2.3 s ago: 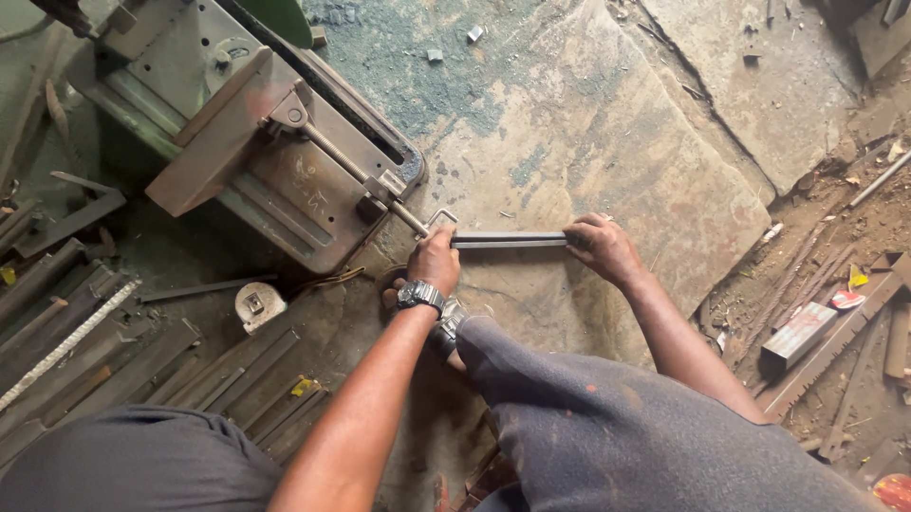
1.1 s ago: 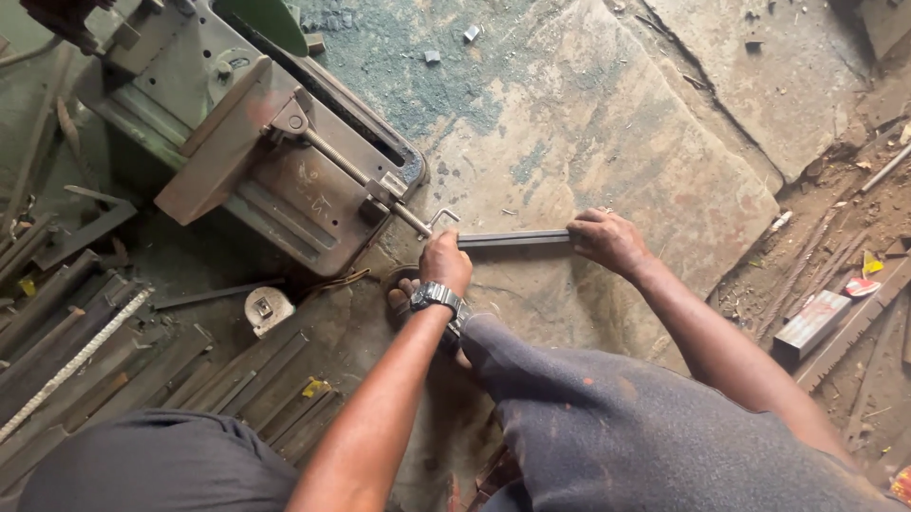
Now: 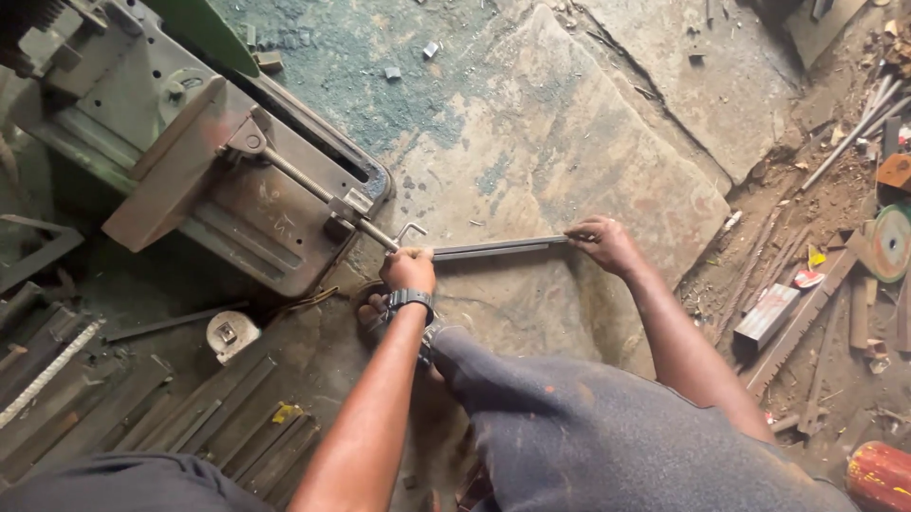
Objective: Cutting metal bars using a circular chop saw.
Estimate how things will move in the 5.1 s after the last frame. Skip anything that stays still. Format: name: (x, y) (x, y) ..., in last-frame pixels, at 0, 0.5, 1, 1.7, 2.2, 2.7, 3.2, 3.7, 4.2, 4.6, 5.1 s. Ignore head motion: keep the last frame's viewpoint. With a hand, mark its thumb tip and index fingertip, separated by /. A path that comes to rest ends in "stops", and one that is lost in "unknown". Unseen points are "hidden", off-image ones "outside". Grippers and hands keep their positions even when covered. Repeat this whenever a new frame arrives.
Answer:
bundle of square metal bars: (498, 247) (498, 248) (495, 247) (495, 247) (495, 249) (469, 258) (459, 256) (462, 242) (472, 248) (468, 245) (474, 255)
white and green tape measure: (231, 334) (231, 334) (231, 334) (231, 334) (231, 334) (231, 334) (231, 334) (231, 334) (210, 339) (204, 340) (178, 375)
left hand: (430, 250)/(421, 255) (428, 249)/(424, 255) (431, 251)/(423, 255) (428, 250)/(421, 254) (430, 251)/(422, 255) (414, 256)/(409, 261) (406, 249)/(402, 252) (392, 275)/(390, 275) (262, 336)/(248, 324) (232, 351)/(180, 326) (225, 375)/(153, 382)
right hand: (572, 242)/(566, 232) (567, 240)/(565, 233) (568, 246)/(563, 231) (565, 243)/(558, 231) (565, 243)/(559, 230) (477, 270)/(469, 250) (468, 260)/(460, 246) (466, 253)/(460, 233) (469, 263)/(465, 240) (463, 260)/(461, 239) (457, 272)/(451, 239)

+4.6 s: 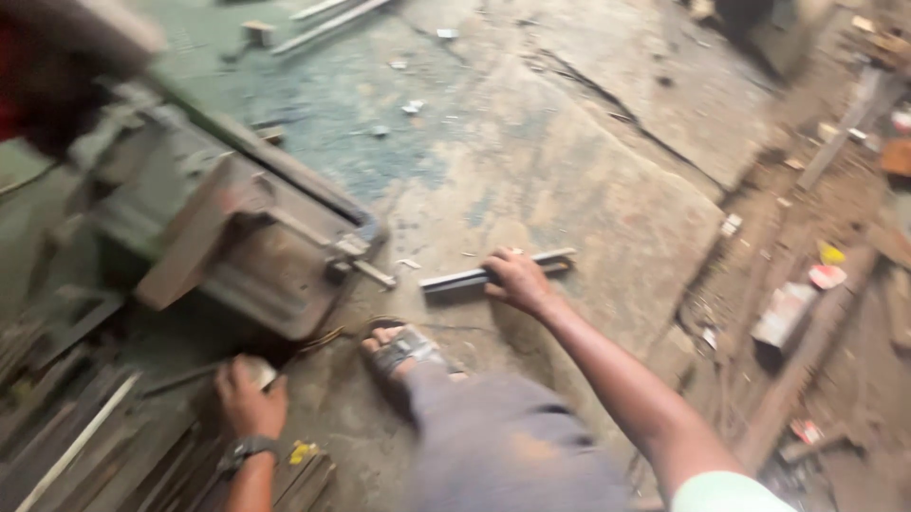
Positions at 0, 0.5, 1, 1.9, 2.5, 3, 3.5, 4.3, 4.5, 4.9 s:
bundle of square metal bars: (495, 272) (502, 280) (517, 275) (517, 275) (502, 309) (483, 291) (479, 289) (477, 274) stops
white and green tape measure: (255, 374) (233, 407) (183, 325) hidden hidden hidden (426, 373) stops
left hand: (283, 378)/(240, 354) (277, 399)/(216, 405) (251, 346)/(180, 329) (445, 321)/(434, 313) (402, 330)/(398, 341) (441, 362)/(420, 354) (428, 307)/(400, 280) (427, 297)/(413, 281) stops
right hand: (492, 287)/(489, 268) (487, 298)/(480, 267) (407, 324)/(405, 307) (531, 311)/(530, 299) (516, 300)/(506, 288) (505, 272)/(494, 266) (532, 294)/(518, 263) (527, 284)/(515, 258) stops

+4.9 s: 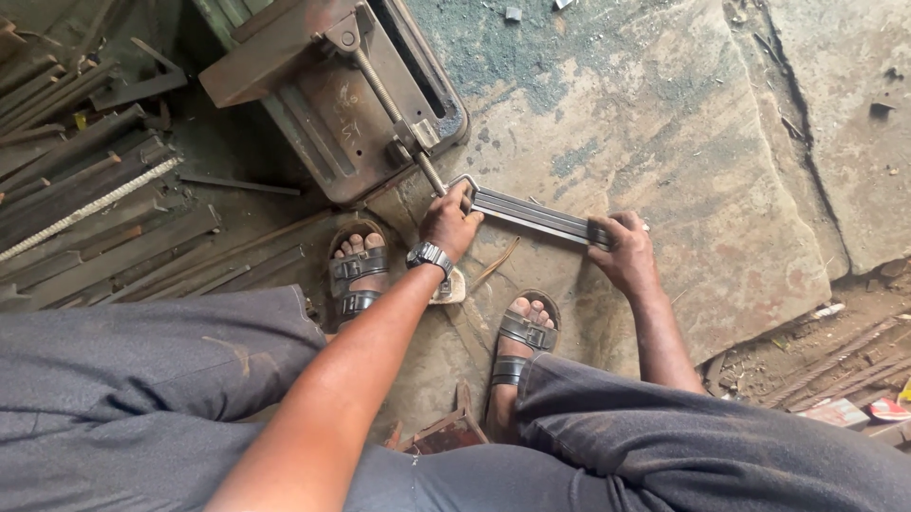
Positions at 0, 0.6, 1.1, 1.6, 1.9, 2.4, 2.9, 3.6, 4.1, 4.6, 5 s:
right hand: (590, 253)/(593, 219) (589, 250)/(596, 219) (587, 252)/(595, 220) (602, 263)/(633, 224) (617, 254)/(641, 235) (619, 255)/(643, 234) (638, 259)/(646, 250) (639, 252)/(642, 244) (639, 252)/(645, 244) (637, 256)/(642, 248) (632, 257)/(642, 249)

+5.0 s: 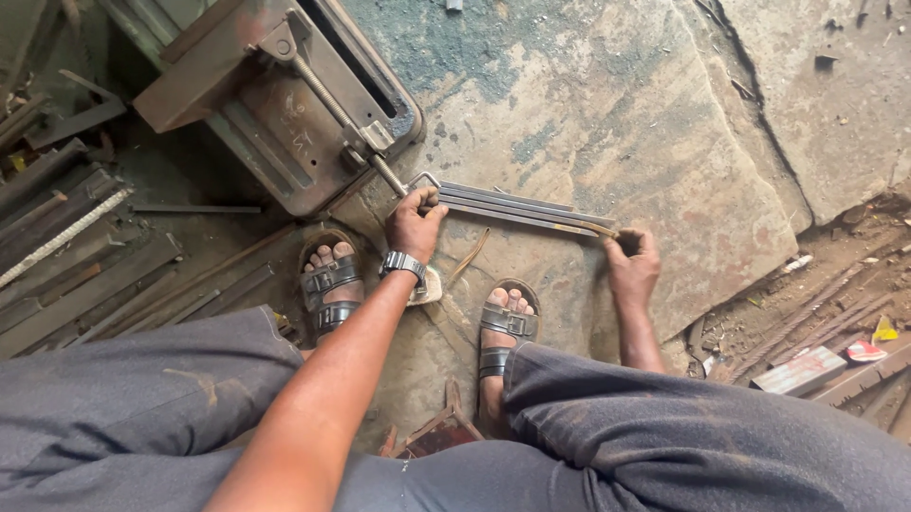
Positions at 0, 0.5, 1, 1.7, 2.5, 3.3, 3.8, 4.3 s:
white and green tape measure: (426, 286) (426, 286) (426, 286) (426, 286) (426, 286) hidden hidden (565, 219)
left hand: (446, 209)/(435, 193) (449, 203)/(440, 187) (448, 205)/(437, 186) (451, 210)/(446, 179) (456, 212)/(453, 183) unknown
right hand: (608, 239)/(617, 230) (598, 238)/(614, 237) (598, 238)/(637, 230) (559, 234)/(558, 201) (599, 119)/(605, 90) outside (640, 81)/(638, 79) (596, 214)/(617, 160)

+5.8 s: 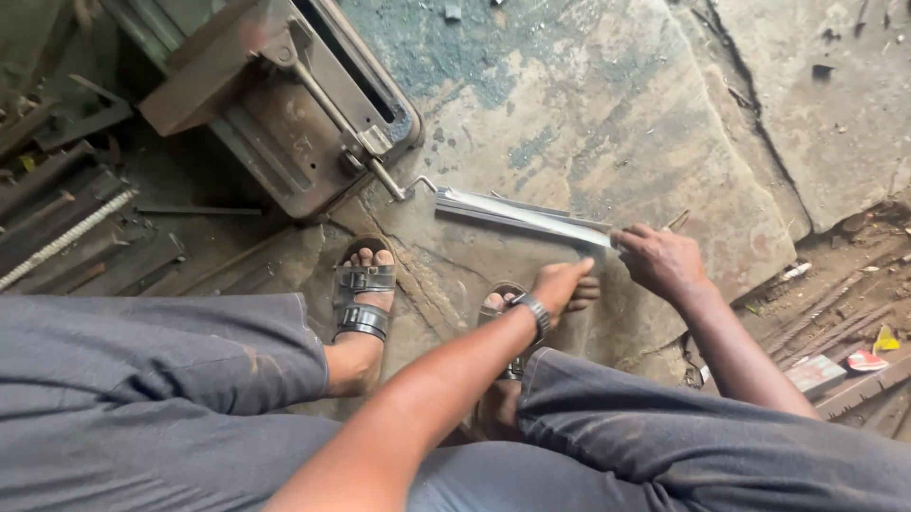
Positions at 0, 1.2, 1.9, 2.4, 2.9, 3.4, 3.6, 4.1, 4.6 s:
short square metal bar: (507, 202) (507, 202) (507, 202) (497, 202) (500, 200) (576, 99) stops
white and green tape measure: (623, 243) (611, 239) (610, 236) (668, 235) (648, 314) (661, 278) (627, 264) (618, 265) (613, 264)
left hand: (587, 263)/(589, 276) (582, 234)/(590, 266) (581, 239)/(589, 268) (504, 203)/(509, 200) (503, 184)/(501, 187) (579, 304)/(553, 298) (601, 286)/(603, 300) (589, 265)/(600, 289) (588, 251)/(603, 277)
right hand: (623, 254)/(612, 237) (615, 244)/(602, 233) (615, 243)/(602, 233) (651, 232)/(661, 214) (638, 309)/(651, 293) (657, 284)/(651, 262) (634, 270)/(619, 253) (627, 271)/(613, 256) (623, 272)/(609, 256)

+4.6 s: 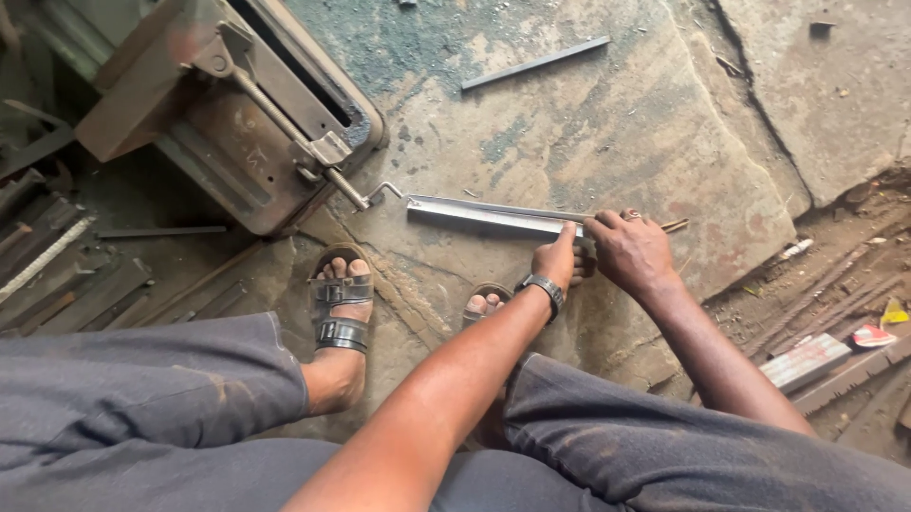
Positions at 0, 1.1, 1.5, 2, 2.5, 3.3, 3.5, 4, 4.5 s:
white and green tape measure: (595, 233) hidden hidden hidden hidden (596, 234) (593, 284) (593, 334) (593, 334)
left hand: (570, 221)/(587, 248) (571, 224)/(581, 244) (575, 231)/(583, 246) (571, 225)/(584, 240) (574, 224)/(582, 242) (575, 263)/(583, 278) (585, 306)/(595, 325) (529, 230)/(528, 210) (502, 209)/(510, 197)
right hand: (604, 242)/(589, 226) (568, 213)/(564, 205) (564, 222)/(557, 211) (563, 217)/(556, 209) (561, 213)/(563, 210) (613, 180)/(612, 174) (582, 201)/(580, 194) (565, 205)/(567, 197) (564, 208)/(567, 202)

